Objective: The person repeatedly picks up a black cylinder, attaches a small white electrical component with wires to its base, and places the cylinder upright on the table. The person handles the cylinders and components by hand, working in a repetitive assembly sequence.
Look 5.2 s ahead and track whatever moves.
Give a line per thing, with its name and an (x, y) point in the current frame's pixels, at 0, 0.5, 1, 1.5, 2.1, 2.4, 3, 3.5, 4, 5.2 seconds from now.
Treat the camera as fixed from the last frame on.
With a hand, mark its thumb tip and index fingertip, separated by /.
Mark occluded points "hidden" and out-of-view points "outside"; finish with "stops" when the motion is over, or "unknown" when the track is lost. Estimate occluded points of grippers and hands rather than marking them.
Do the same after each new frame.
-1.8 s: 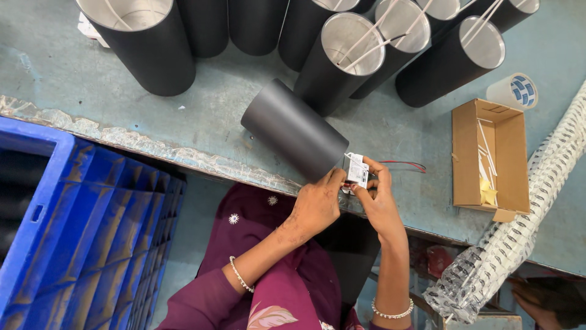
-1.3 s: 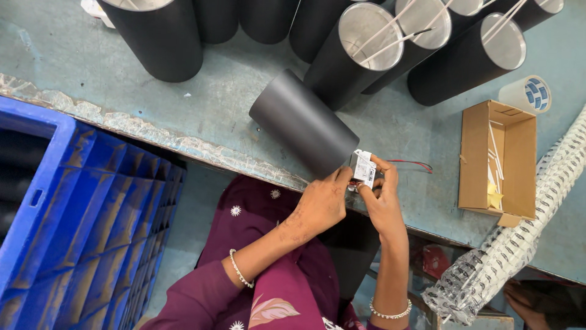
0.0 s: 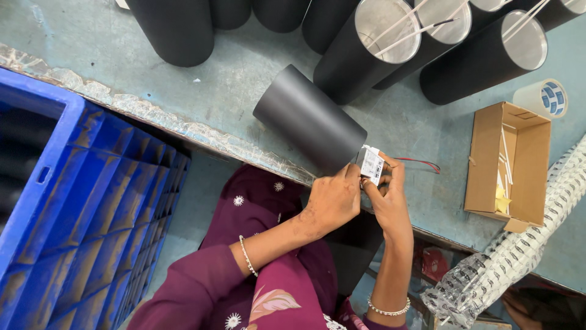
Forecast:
black cylinder housing: (309, 119) (309, 119) (309, 119) (309, 119) (309, 119) (309, 119) (309, 119) (309, 119) (291, 143) (401, 179)
white LED driver with wires: (371, 165) (367, 165) (370, 164) (368, 164) (368, 162) (368, 162) (367, 160) (366, 161) (360, 157) (468, 220)
left hand: (357, 183)/(352, 178) (356, 180)/(351, 176) (360, 178)/(359, 169) (354, 178)/(350, 176) (352, 177)/(347, 175) (354, 175)/(348, 173) (357, 176)/(352, 176) (352, 178)/(349, 172) (339, 152)/(329, 104) (386, 214)/(395, 134)
right hand: (364, 182)/(379, 156) (378, 171)/(382, 164) (370, 182)/(368, 178) (367, 176)/(379, 166) (367, 175)/(382, 157) (366, 175)/(381, 158) (365, 175)/(380, 157) (369, 171)/(380, 157) (354, 163)/(370, 157) (510, 235)/(484, 176)

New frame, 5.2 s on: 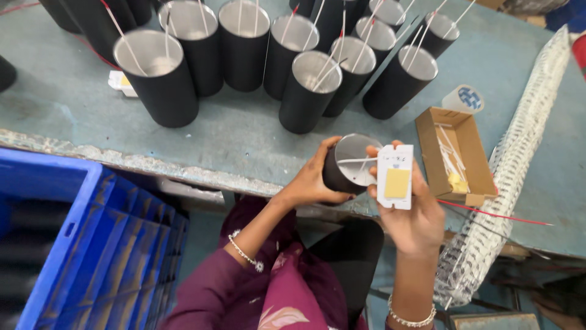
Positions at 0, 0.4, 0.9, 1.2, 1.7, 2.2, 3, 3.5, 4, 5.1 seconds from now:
white LED driver with wires: (396, 177) (399, 171) (395, 171) (390, 171) (390, 168) (389, 169) (384, 144) (359, 141) (343, 143) (353, 155)
yellow tape backing: (396, 182) (392, 174) (380, 173) (372, 174) (367, 171) (370, 170) (321, 140) (313, 130) (314, 155) (345, 195)
left hand: (351, 198)/(341, 136) (360, 188)/(346, 135) (372, 179)/(375, 159) (385, 175)/(388, 166) (392, 166)/(393, 157) (386, 165)/(390, 151) (319, 139)/(338, 140) (305, 131)/(322, 129) (314, 158)/(333, 151) (337, 192)/(333, 187)
right hand: (421, 177)/(397, 144) (426, 166)/(403, 145) (418, 165)/(398, 148) (412, 162)/(394, 143) (413, 157)/(394, 136) (409, 154)/(390, 131) (402, 134)/(390, 121) (357, 154)/(366, 132) (343, 153)/(364, 153) (370, 190)/(380, 174)

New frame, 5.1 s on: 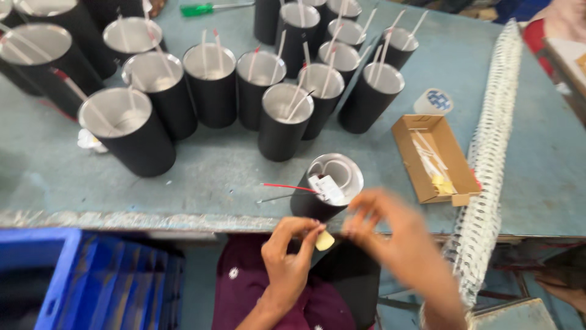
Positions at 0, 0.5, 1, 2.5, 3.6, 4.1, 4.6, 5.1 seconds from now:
black cylinder housing: (327, 187) (332, 187) (313, 185) outside stops
white LED driver with wires: (327, 189) (335, 185) (313, 187) hidden hidden hidden hidden hidden
yellow tape backing: (324, 241) (451, 168) (435, 176) stops
black cylinder housing: (128, 131) (128, 131) (128, 131) (120, 137) (261, 188) (245, 173) stops
white LED driver with wires: (91, 140) (91, 140) (91, 140) (91, 140) (91, 140) (95, 137) (180, 208) (340, 209)
left hand: (320, 228)/(314, 224) (342, 221)/(297, 186) (330, 214)/(278, 173) (158, 150)/(56, 122) (264, 210)/(267, 157) (130, 139)/(79, 115) (155, 208)/(185, 201) (326, 187)/(350, 203)
right hand: (350, 222)/(357, 203) (457, 168)/(455, 165) (386, 183)/(380, 180) (361, 180)/(357, 176) (290, 176)/(290, 169) (280, 194)/(285, 172) (283, 232)/(292, 209) (338, 218)/(349, 194)

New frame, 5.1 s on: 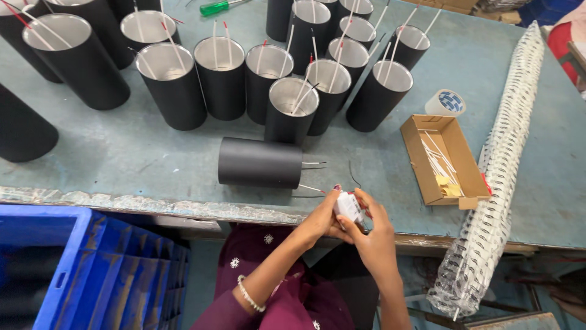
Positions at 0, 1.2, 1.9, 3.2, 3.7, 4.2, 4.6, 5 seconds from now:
white LED driver with wires: (348, 208) (331, 186) stops
left hand: (336, 185)/(359, 203) (318, 195)/(318, 190) (318, 198)/(319, 193) (321, 198)/(321, 193) (321, 192)/(309, 163) (318, 187)/(317, 182) (318, 192)/(317, 190) (317, 193)/(317, 192)
right hand: (346, 216)/(358, 193) (333, 199)/(336, 175) (334, 199)/(338, 175) (341, 185)/(350, 166) (327, 166)/(326, 161) (331, 189)/(330, 182) (334, 194)/(337, 170) (333, 195)/(334, 168)

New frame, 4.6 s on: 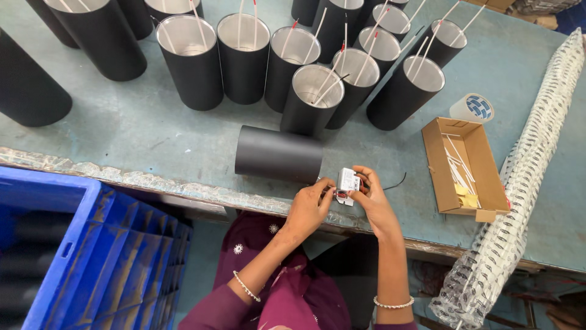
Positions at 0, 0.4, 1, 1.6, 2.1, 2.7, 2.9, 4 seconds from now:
black cylinder housing: (278, 155) (278, 155) (278, 155) (278, 155) (278, 155) (288, 158) (279, 173) (348, 179)
white LED driver with wires: (348, 185) (347, 186) (346, 184) (345, 184) (346, 180) (349, 175) (345, 173) (394, 195)
left hand: (334, 190)/(332, 188) (332, 192)/(332, 190) (335, 193)/(333, 193) (335, 196)/(336, 191) (335, 192)/(335, 187) (307, 148)/(292, 133) (290, 189)/(292, 144) (356, 215)/(335, 160)
right hand: (348, 194)/(354, 169) (348, 195)/(351, 167) (347, 195)/(352, 165) (347, 194)/(351, 165) (344, 188)/(348, 166) (338, 176)/(360, 186) (335, 178)/(353, 174) (424, 179)/(391, 164)

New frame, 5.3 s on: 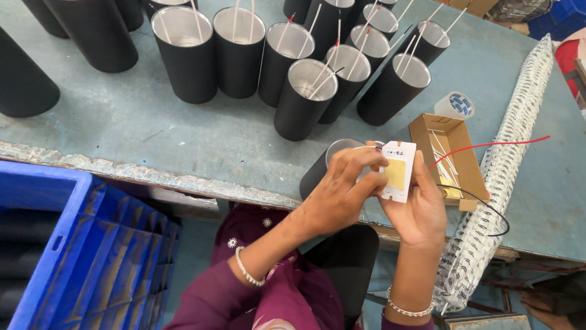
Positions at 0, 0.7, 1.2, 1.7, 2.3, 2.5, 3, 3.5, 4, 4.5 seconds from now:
black cylinder housing: (330, 171) (330, 171) (330, 171) (330, 171) (330, 171) (330, 171) (337, 181) (327, 192) (330, 192) (326, 186)
white LED driver with wires: (396, 171) (388, 170) (390, 169) (375, 163) (380, 158) (380, 158) (344, 167) (330, 195) (326, 193) (327, 191)
yellow tape backing: (395, 174) (385, 177) (369, 254) (468, 180) (455, 184) stops
left hand: (376, 186)/(384, 177) (388, 164)/(394, 155) (359, 249)/(362, 241) (461, 177)/(455, 162) (325, 171)/(323, 147) (338, 156)/(333, 145) (344, 205)/(330, 126) (348, 224)/(314, 168) (349, 222)/(317, 168) (345, 218)/(305, 163)
right hand: (423, 156)/(397, 145) (414, 156)/(390, 147) (418, 156)/(391, 144) (398, 150)/(374, 140) (401, 148)/(379, 137) (393, 148)/(382, 143) (341, 167)/(350, 158) (327, 192)/(343, 189) (331, 196)/(330, 193) (322, 185)/(327, 179)

